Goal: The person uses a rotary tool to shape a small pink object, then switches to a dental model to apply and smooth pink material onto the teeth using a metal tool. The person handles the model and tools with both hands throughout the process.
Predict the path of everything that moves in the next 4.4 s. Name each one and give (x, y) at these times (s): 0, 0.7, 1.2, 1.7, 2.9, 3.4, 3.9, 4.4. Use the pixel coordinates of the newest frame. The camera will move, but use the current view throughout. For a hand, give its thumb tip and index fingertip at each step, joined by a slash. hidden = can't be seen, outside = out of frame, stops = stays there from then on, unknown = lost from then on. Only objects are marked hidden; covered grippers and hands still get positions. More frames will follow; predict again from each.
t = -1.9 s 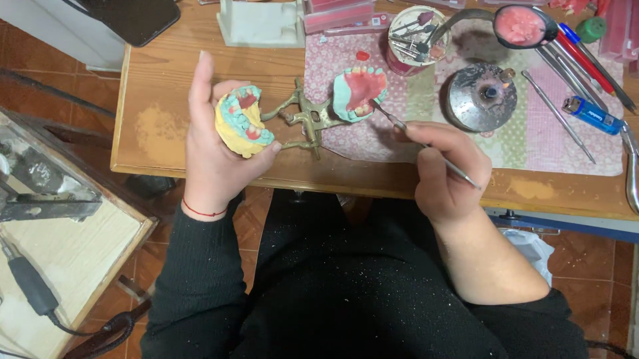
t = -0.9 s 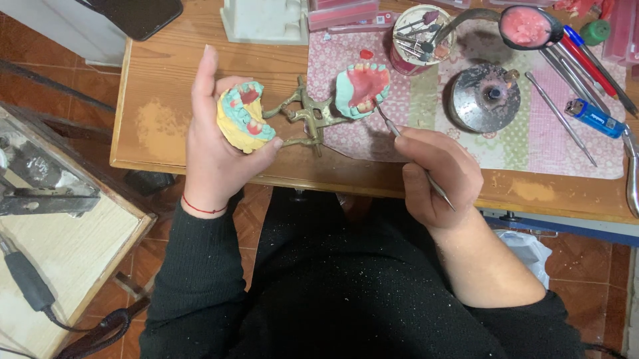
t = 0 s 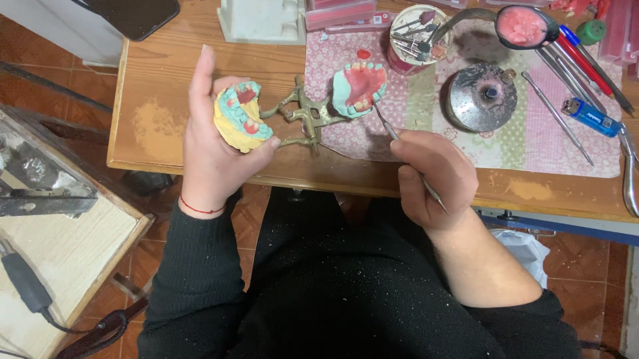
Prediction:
metal wax spatula: (410, 158) (409, 157) (410, 159) (507, 153) (556, 125) (556, 127) (557, 125) (439, 147)
right hand: (404, 159)/(401, 145) (405, 162)/(399, 149) (406, 162)/(401, 150) (506, 153)/(484, 135) (579, 122)/(548, 121) (580, 124)/(550, 122) (581, 122)/(547, 121) (443, 145)/(433, 131)

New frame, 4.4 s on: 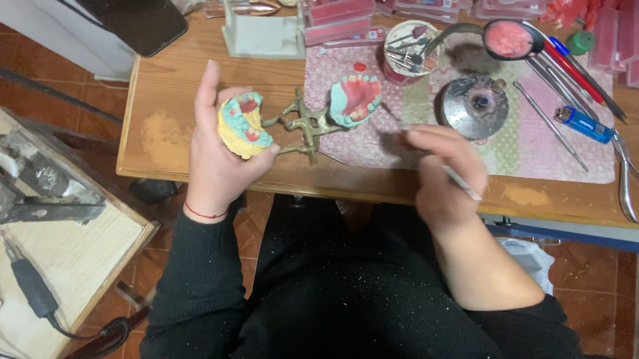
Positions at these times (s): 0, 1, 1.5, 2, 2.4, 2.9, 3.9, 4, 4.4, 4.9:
metal wax spatula: (431, 153) (402, 159) (405, 158) (401, 158) (401, 154) (416, 145) (409, 160) (409, 162) stops
right hand: (436, 151)/(426, 138) (396, 161)/(391, 142) (398, 161)/(394, 144) (394, 161)/(390, 143) (395, 157)/(389, 138) (410, 142)/(399, 133) (403, 156)/(394, 143) (401, 160)/(393, 146) stops

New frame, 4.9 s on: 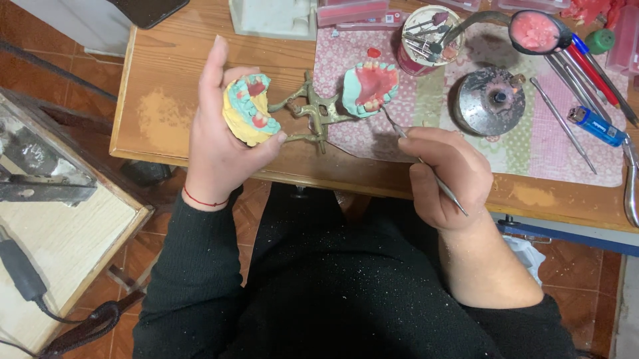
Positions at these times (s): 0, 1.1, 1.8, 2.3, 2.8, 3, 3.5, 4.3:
metal wax spatula: (424, 162) (423, 162) (425, 160) (625, 100) outside (569, 133) (563, 128) (553, 141)
left hand: (279, 132)/(215, 52) (279, 133)/(217, 52) (279, 133)/(218, 53) (282, 134)/(217, 46) (289, 147)/(224, 49) (290, 155)/(229, 56) (288, 164)/(238, 71) (287, 88)/(222, 11)
right hand: (417, 158)/(412, 141) (418, 161)/(411, 144) (420, 160)/(413, 142) (628, 86)/(600, 81) (621, 145)/(624, 84) (556, 133)/(558, 121) (543, 127)/(547, 133) (420, 120)/(427, 118)

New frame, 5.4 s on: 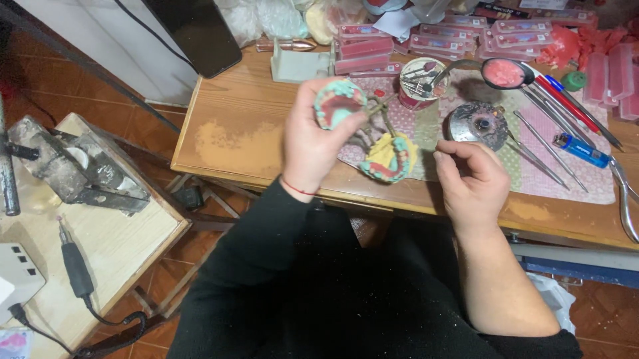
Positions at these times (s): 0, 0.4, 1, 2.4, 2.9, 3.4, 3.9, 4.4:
brass articulator with yellow and teal dental models: (364, 128) (369, 135) (355, 135) (359, 144) (360, 153) stops
left hand: (363, 115)/(340, 86) (368, 127)/(343, 99) (373, 137)/(349, 109) (382, 159)/(352, 125) (381, 167)/(354, 133) stops
right hand: (440, 154)/(443, 148) (443, 147)/(450, 140) (378, 136)/(382, 128) (364, 162)/(383, 159) (369, 164)/(383, 168) stops

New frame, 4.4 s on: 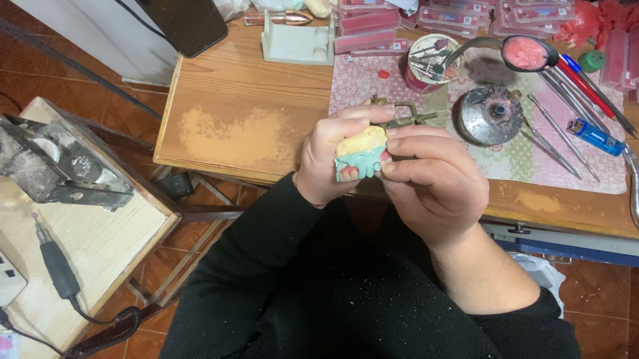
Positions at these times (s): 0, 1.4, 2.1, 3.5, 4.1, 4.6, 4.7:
brass articulator with yellow and teal dental models: (364, 148) (362, 137) (360, 130) (387, 146) (401, 154) stops
left hand: (388, 160)/(358, 126) (385, 152)/(356, 115) (369, 130)/(343, 90) (380, 196)/(370, 92) (398, 210)/(408, 113) (413, 186)/(413, 129) (414, 186)/(413, 132)
right hand: (378, 165)/(391, 167) (374, 160)/(391, 142) (385, 158)/(405, 131) (391, 204)/(427, 127) (391, 198)/(432, 141) (384, 197)/(431, 142) (383, 197)/(434, 143)

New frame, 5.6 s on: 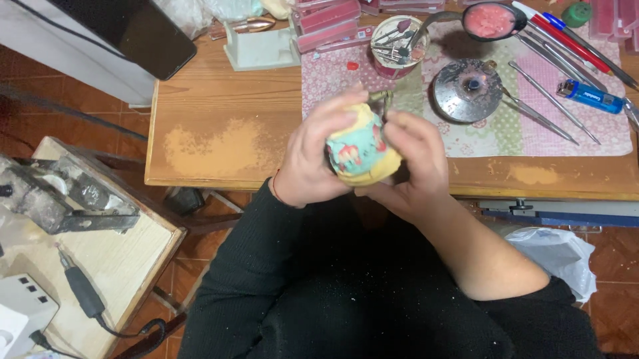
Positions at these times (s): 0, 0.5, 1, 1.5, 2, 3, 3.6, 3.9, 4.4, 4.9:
brass articulator with yellow and teal dental models: (361, 145) (95, 186) (47, 310) (170, 235) (347, 132) (379, 117) (382, 119) (386, 123) (391, 122) (393, 122)
metal wax spatula: (540, 119) (540, 119) (540, 119) (540, 119) (530, 116) (526, 95) (536, 91) (541, 95) stops
left hand: (381, 172)/(347, 111) (130, 200)/(42, 180) (103, 333)/outside (195, 267)/(113, 213) (316, 130)/(317, 83) (343, 94)/(352, 75) (373, 125)/(355, 73) (374, 126)/(361, 75) (375, 125)/(366, 74) (378, 127)/(367, 74)
right hand: (353, 184)/(390, 129) (305, 181)/(328, 107) (163, 208)/(150, 160) (327, 176)/(337, 165) (525, 125)/(535, 127) (560, 88)/(531, 92) (559, 82)/(533, 86) (554, 83)/(529, 92) stops

